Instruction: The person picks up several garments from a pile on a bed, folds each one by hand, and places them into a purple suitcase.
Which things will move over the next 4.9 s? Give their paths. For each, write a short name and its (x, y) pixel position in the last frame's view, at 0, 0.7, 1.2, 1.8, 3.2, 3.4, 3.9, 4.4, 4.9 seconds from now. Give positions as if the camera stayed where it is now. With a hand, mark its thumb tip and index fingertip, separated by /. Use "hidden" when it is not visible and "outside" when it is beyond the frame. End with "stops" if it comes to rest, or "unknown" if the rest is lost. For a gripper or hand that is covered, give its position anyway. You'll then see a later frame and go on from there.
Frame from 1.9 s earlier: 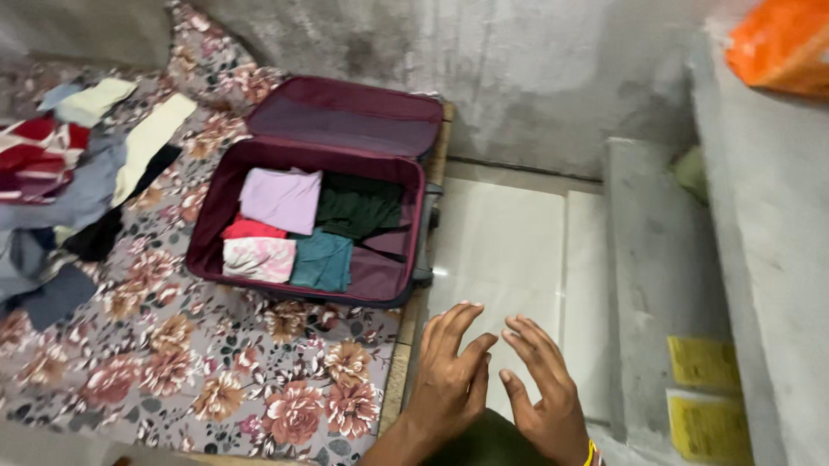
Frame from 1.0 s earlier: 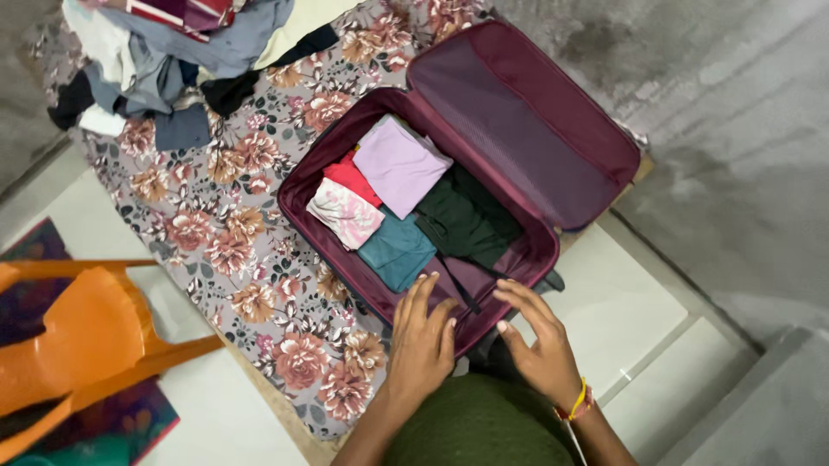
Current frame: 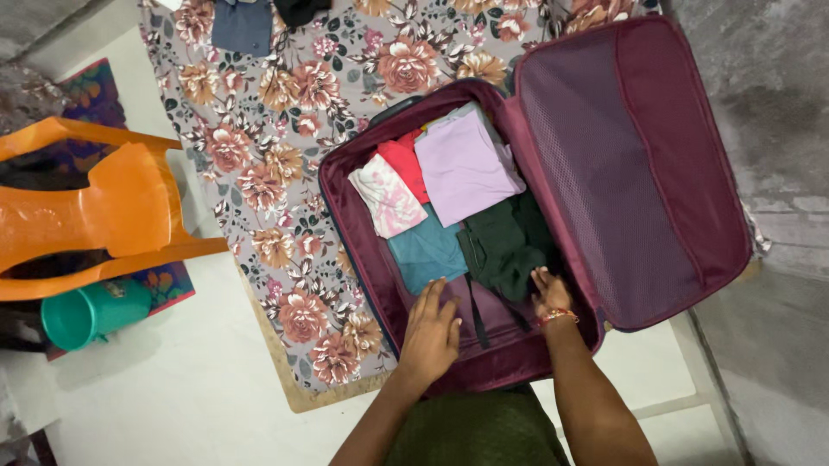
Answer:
dark green garment: (508, 249) (499, 252) (473, 380) (464, 463) outside outside outside outside outside
left hand: (457, 322)/(457, 298) (455, 319)/(451, 300) (417, 345)/(444, 301) (413, 427)/(404, 393) outside outside outside outside outside
right hand: (543, 265)/(539, 261) (530, 275)/(531, 258) (549, 408)/(526, 384) (574, 405)/(557, 386) outside outside outside outside (30, 409)/(33, 389)

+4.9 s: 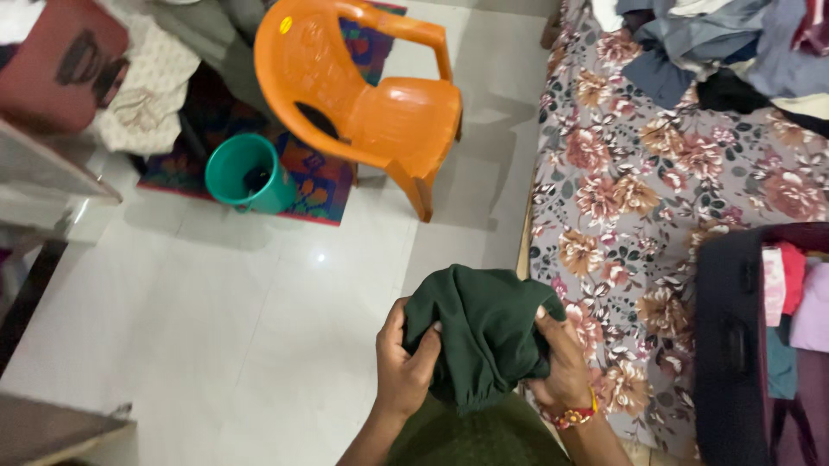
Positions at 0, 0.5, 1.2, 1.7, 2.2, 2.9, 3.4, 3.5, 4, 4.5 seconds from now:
dark green garment: (479, 331) (499, 228) (520, 94) (567, 7) outside outside outside outside outside outside
left hand: (437, 323)/(438, 314) (464, 177)/(465, 170) (497, 7)/(498, 4) outside outside outside outside outside outside outside
right hand: (545, 313)/(525, 292) (556, 211)/(545, 191) (573, 67)/(562, 62) outside outside outside outside outside outside outside

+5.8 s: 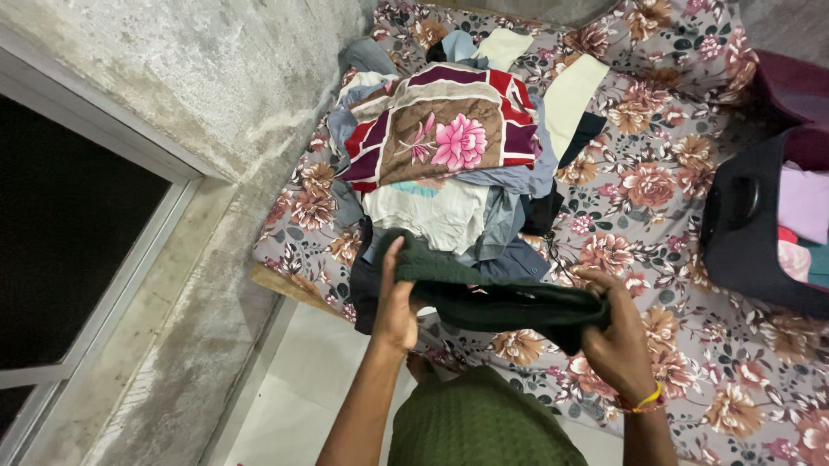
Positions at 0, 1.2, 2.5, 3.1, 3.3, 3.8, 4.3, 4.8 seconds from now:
dark green garment: (499, 298) (493, 323) (459, 129) stops
left hand: (415, 266)/(405, 240) (400, 327)/(397, 307) (403, 271)/(401, 256) (466, 348)/(472, 327) (487, 355)/(498, 334) (602, 443)/(620, 421) outside outside
right hand: (594, 330)/(581, 276) (579, 343)/(572, 325) (522, 276)/(522, 261) (523, 368)/(521, 344) (557, 382)/(557, 360) outside/(675, 450) outside outside

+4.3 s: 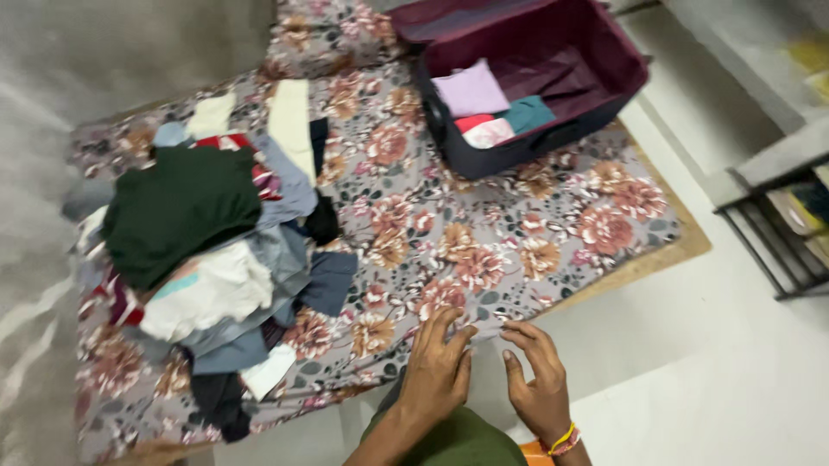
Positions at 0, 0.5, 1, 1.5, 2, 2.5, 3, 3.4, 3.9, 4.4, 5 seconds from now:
left hand: (467, 356)/(473, 332) (569, 280)/(582, 256) (633, 215)/(650, 192) (742, 202)/(763, 179) outside outside outside outside outside outside outside
right hand: (508, 353)/(505, 334) (620, 292)/(629, 270) (676, 232)/(683, 212) (776, 221)/(785, 202) outside outside outside outside outside outside outside

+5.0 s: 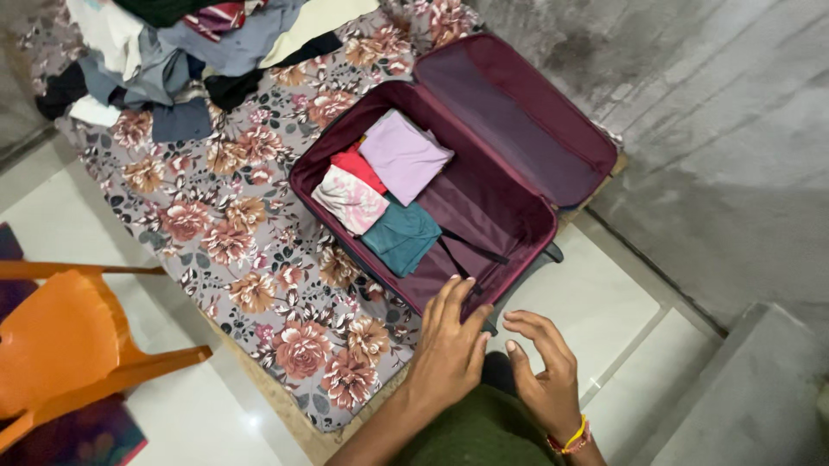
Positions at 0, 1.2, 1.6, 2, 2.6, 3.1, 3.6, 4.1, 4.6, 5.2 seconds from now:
lavender garment: (405, 155) (405, 155) (398, 161) (402, 157) (434, 203) (439, 238) (460, 284) (471, 321) (496, 439) outside
left hand: (486, 338)/(488, 308) (410, 216)/(403, 206) (410, 205)/(397, 205) (409, 202)/(399, 212) (424, 240)/(419, 226) (420, 282)/(411, 254) (420, 337)/(416, 291) (440, 413)/(405, 353) outside/(438, 450) outside
right hand: (511, 343)/(508, 323) (440, 203)/(435, 192) (432, 189)/(432, 181) (436, 182)/(438, 177) (476, 211)/(477, 208) (498, 235)/(493, 231) (482, 268)/(461, 267) (514, 247)/(470, 257) (521, 353)/(456, 334) outside/(407, 441)

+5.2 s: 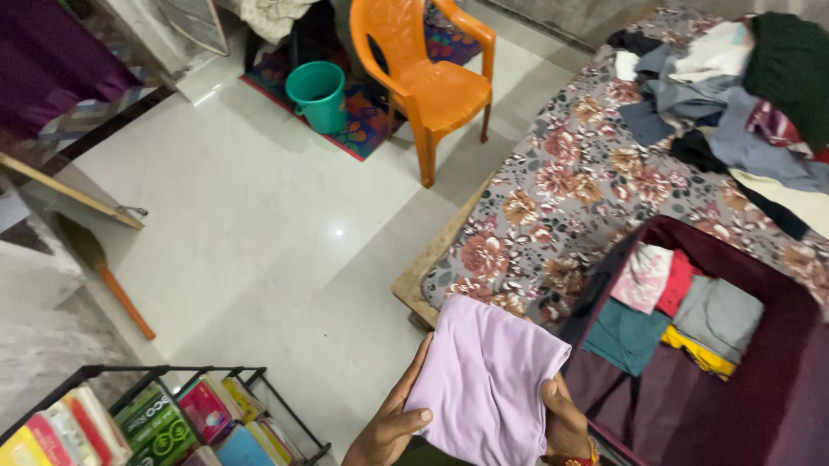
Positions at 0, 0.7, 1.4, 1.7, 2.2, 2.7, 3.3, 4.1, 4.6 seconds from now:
lavender garment: (486, 379) (413, 260) (438, 143) (443, 135) (434, 88) (457, 43) (529, 12) outside outside
left hand: (424, 419)/(433, 341) (362, 273)/(366, 233) (398, 131)/(399, 110) (399, 116)/(409, 101) (393, 63)/(410, 60) (422, 6)/(444, 12) outside outside outside
right hand: (550, 381)/(525, 343) (455, 247)/(444, 235) (475, 131)/(472, 131) (482, 127)/(479, 133) (468, 81)/(470, 87) (490, 41)/(486, 55) (561, 18)/(565, 25) outside outside

